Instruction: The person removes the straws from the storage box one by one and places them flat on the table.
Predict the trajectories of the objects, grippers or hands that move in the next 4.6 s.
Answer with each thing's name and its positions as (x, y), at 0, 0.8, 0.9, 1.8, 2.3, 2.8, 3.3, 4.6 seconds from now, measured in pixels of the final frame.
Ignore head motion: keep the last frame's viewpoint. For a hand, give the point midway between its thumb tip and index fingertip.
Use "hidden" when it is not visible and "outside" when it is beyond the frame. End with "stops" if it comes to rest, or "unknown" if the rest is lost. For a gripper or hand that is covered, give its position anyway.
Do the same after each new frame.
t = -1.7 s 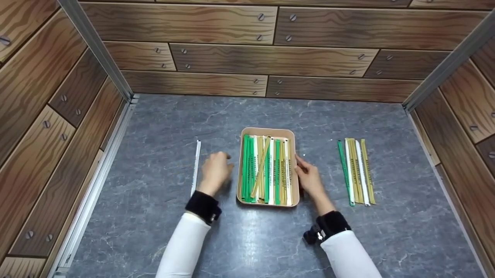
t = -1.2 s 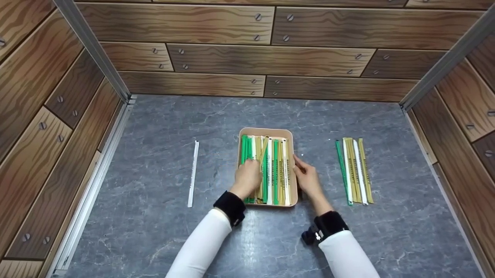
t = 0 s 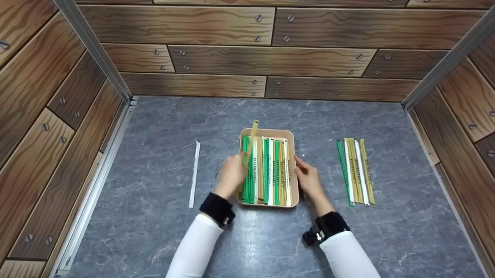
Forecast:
gold paper-wrapped straw: (249, 153) (183, 170) (184, 171) (189, 173) (191, 169) stops
green paper-wrapped straw: (245, 168) (245, 168) (245, 168) (245, 168) (245, 168) (245, 168) (251, 166) (203, 155)
left hand: (252, 163) (190, 173) (190, 175) (202, 173) (255, 171) (262, 177) (261, 182) (209, 167)

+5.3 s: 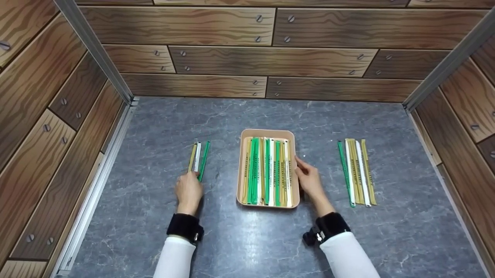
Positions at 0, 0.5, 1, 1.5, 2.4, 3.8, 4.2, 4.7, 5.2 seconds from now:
green paper-wrapped straw: (251, 171) (251, 171) (251, 171) (251, 171) (251, 171) (247, 167) (248, 167) (259, 166) (257, 163)
left hand: (207, 181) (205, 184) (243, 174) (260, 181) (259, 184) (259, 183) (260, 182) (260, 182) (256, 172)

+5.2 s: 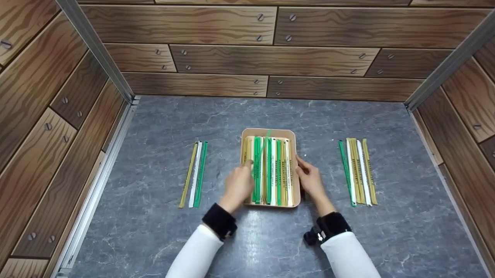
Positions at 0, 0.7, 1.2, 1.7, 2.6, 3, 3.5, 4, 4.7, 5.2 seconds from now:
green paper-wrapped straw: (258, 162) (185, 169) stops
gold paper-wrapped straw: (245, 157) (245, 157) (245, 157) (245, 157) (245, 157) (245, 157) (249, 165) (261, 157) (203, 155) (178, 167)
left hand: (257, 171) (194, 176) (191, 180) (202, 175) (261, 181) (262, 182) (264, 181) (261, 173) (209, 168) (184, 179)

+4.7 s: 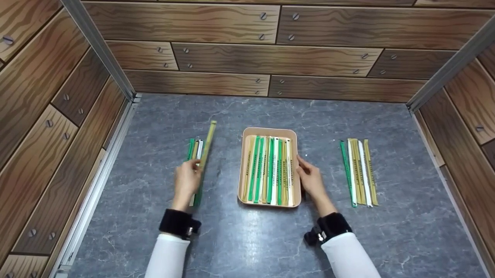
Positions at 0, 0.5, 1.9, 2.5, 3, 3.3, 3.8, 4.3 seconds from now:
gold paper-wrapped straw: (204, 154) (179, 166) (185, 172) stops
gold paper-wrapped straw: (247, 168) (247, 168) (247, 168) (247, 168) (253, 162) (255, 163) stops
left hand: (210, 167) (184, 177) (220, 176) (264, 175) stops

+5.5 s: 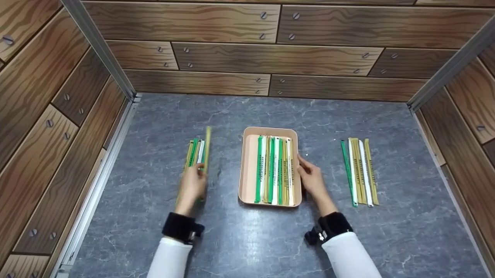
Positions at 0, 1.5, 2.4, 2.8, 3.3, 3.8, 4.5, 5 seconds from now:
gold paper-wrapped straw: (206, 159) (183, 172) stops
green paper-wrapped straw: (258, 169) (258, 169) (258, 169) (261, 165) (259, 164) (250, 153) (191, 158) (175, 168)
left hand: (213, 173) (226, 171) (265, 182) (264, 183) (263, 180) (254, 169) (197, 174) (182, 182)

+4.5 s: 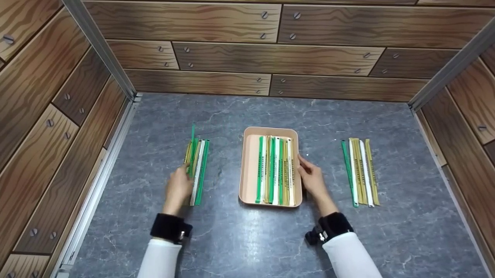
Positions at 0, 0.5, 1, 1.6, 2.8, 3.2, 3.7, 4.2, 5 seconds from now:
green paper-wrapped straw: (192, 158) (175, 168) (180, 171) stops
green paper-wrapped straw: (259, 170) (259, 170) (259, 170) (259, 170) (259, 166) (262, 166) (263, 159) (230, 153) (175, 170)
left hand: (197, 174) (182, 182) (185, 184) (235, 172) (267, 184) (268, 183) (265, 175) (234, 169) (182, 180)

